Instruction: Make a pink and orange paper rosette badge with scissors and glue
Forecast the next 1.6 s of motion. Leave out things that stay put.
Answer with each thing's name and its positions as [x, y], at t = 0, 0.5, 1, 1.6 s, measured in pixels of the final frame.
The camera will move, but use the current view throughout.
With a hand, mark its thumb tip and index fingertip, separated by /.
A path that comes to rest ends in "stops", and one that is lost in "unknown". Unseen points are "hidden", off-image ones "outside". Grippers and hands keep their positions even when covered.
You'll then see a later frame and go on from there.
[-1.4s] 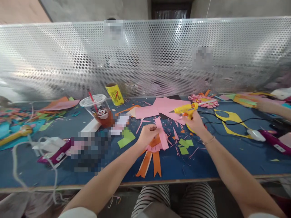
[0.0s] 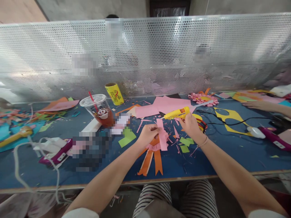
yellow hot glue gun: [179, 113] [181, 112] [184, 115] [189, 119]
left hand: [161, 128]/[161, 132] [160, 127]/[159, 131] [159, 125]/[158, 126] [161, 127]/[161, 128]

